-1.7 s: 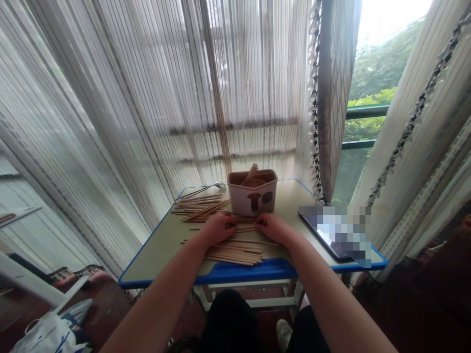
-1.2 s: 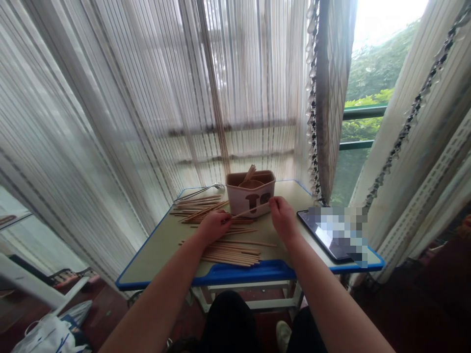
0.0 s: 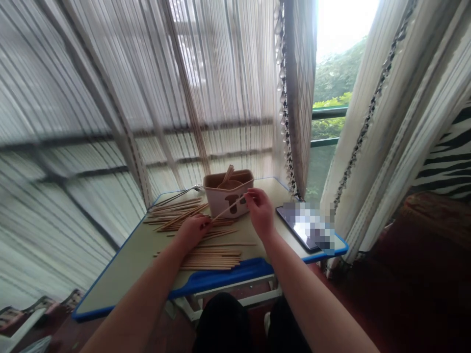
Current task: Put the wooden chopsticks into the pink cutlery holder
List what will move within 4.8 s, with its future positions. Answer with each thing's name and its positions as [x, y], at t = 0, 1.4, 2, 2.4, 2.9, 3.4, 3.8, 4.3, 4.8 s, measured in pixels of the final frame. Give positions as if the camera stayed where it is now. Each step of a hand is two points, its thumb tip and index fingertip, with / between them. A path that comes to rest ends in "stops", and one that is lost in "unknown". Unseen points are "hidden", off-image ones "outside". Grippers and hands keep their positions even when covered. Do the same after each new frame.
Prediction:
wooden chopstick: [229, 207] [220, 178] [224, 180] hidden hidden hidden hidden hidden hidden
wooden chopstick: hidden hidden hidden hidden [201, 205] [198, 201] [204, 187] [210, 197] [212, 174]
left hand: [212, 223]/[213, 225] [209, 219]/[212, 221] [214, 232]/[216, 233] [214, 232]/[216, 232] [203, 212]/[205, 211] [197, 209]/[199, 206] [205, 211]/[207, 217] [198, 209]/[201, 213] [190, 207]/[184, 198]
right hand: [248, 194]/[248, 191] [229, 160]/[226, 161] [231, 165]/[229, 166] [224, 171]/[221, 169] [214, 191]/[208, 190] [211, 191]/[211, 196] [209, 162]/[209, 167] [223, 182]/[225, 187] [233, 185]/[235, 189]

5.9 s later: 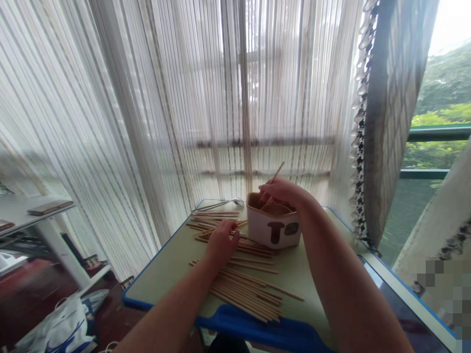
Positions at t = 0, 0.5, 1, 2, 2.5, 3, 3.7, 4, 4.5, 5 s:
wooden chopstick: [272, 181] [265, 200] [267, 201] hidden hidden hidden hidden hidden hidden hidden
wooden chopstick: hidden hidden hidden hidden [260, 265] [264, 271] [260, 246] [259, 247] [245, 237] [227, 233]
left hand: [236, 232]/[237, 229] [238, 233]/[239, 231] [238, 234]/[240, 233] [239, 263]/[242, 260] [246, 266]/[251, 267] [252, 267]/[255, 267] [240, 232]/[234, 216] [244, 232]/[242, 222] [239, 225]/[239, 220] [227, 215]/[230, 211]
right hand: [260, 189]/[262, 199] [271, 188]/[271, 192] [278, 190]/[274, 190] [254, 193]/[256, 194] [281, 270]/[276, 264] [284, 270]/[282, 272] [290, 266]/[288, 268] [284, 277]/[280, 271] [280, 277]/[277, 277] [280, 276]/[277, 276]

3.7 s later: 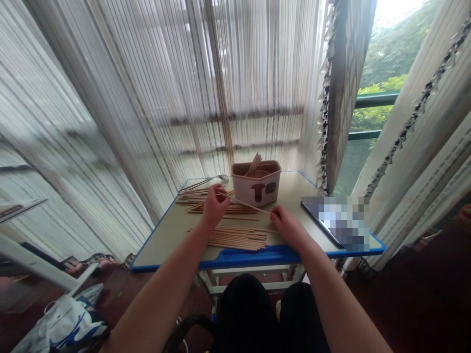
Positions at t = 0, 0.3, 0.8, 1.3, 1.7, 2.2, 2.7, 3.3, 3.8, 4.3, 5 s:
wooden chopstick: [248, 205] [247, 206] [235, 201] [219, 200] [225, 203] [232, 198] [246, 213] [258, 200] [248, 154] [246, 166] hidden
left hand: [230, 197]/[223, 186] [234, 196]/[231, 190] [228, 192]/[228, 189] [217, 185]/[219, 181] [229, 190]/[234, 183] [240, 200]/[244, 190] [252, 216]/[257, 213] [244, 207]/[246, 205] [235, 202]/[238, 200] [231, 198]/[233, 198] [231, 196]/[233, 195]
right hand: [272, 214]/[271, 216] [268, 223]/[265, 220] [266, 222]/[263, 224] [265, 221]/[263, 223] [265, 222]/[263, 223] [264, 222]/[262, 224] [265, 214]/[262, 212] [285, 193]/[281, 194] [251, 131]/[251, 132] [252, 156]/[247, 156] [256, 172]/[256, 171]

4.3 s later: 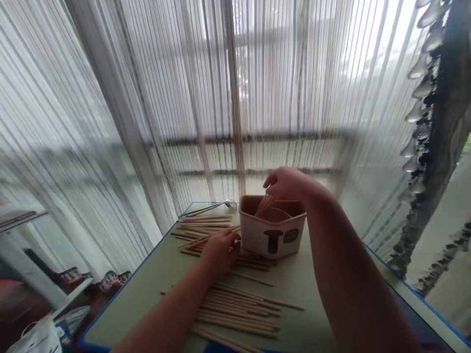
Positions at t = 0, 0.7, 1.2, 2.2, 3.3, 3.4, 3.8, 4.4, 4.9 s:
bunch of wooden chopsticks: [232, 311] [232, 311] [232, 309] [232, 297] [236, 295] [236, 297] [236, 299] [226, 304] [228, 315]
left hand: [237, 245]/[240, 244] [237, 244]/[240, 241] [224, 229]/[226, 229] [225, 296]/[223, 298] [206, 281]/[199, 280] [203, 278]/[196, 277] [191, 266]/[196, 267] [174, 260]/[184, 261] [176, 261]/[185, 267]
right hand: [271, 191]/[265, 190] [278, 234]/[277, 227] outside/[233, 313] [250, 329]/[247, 306] [288, 302]/[281, 286] [289, 302]/[282, 286] [287, 305]/[277, 288] [286, 302]/[277, 288] [284, 299]/[277, 286]

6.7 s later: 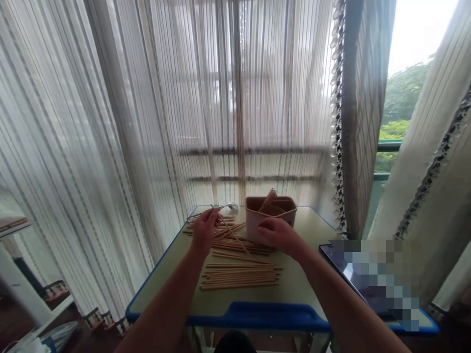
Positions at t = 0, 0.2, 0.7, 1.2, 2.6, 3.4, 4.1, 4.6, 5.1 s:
wooden chopstick: [229, 227] [219, 239] [224, 217] [249, 181] [268, 203] hidden hidden hidden hidden
wooden chopstick: hidden hidden hidden hidden hidden hidden [248, 250] [250, 245] [241, 240]
left hand: [217, 211]/[220, 211] [219, 212]/[224, 209] [224, 218]/[228, 214] [222, 223]/[222, 219] [233, 245]/[234, 245] [236, 259]/[239, 257] [235, 254]/[236, 253] [235, 252]/[237, 247] [222, 232]/[217, 220]
right hand: [258, 227]/[256, 229] [236, 203]/[234, 204] [227, 200]/[226, 203] [271, 160]/[268, 162] [273, 196]/[267, 189] [263, 247]/[262, 246] [263, 250]/[261, 251] [264, 245]/[261, 246] [263, 249]/[261, 251]

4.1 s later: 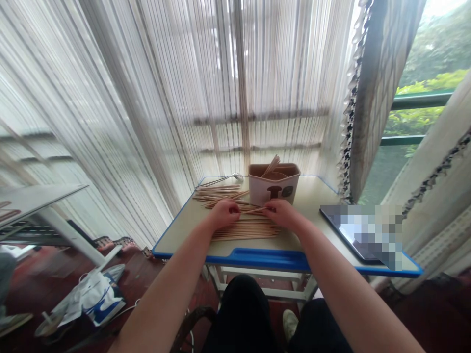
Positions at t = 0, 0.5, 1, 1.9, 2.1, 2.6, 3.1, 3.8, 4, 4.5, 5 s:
wooden chopstick: [251, 211] [252, 207] [244, 202] [244, 200] [248, 193] [270, 154] [267, 159] [266, 164] [265, 163] [269, 161] [270, 168]
left hand: [239, 214]/[239, 214] [238, 212]/[240, 208] [227, 196]/[221, 186] [226, 193]/[220, 186] [226, 195]/[223, 191] [233, 201]/[234, 202] stops
right hand: [264, 210]/[262, 211] [265, 205]/[262, 207] [264, 209]/[262, 212] [265, 207]/[264, 206] [269, 195]/[269, 194] [300, 135]/[293, 138] [272, 142]/[272, 147] [275, 149]/[273, 152] [273, 144]/[271, 147] [278, 143]/[277, 146] [285, 156]/[281, 155]

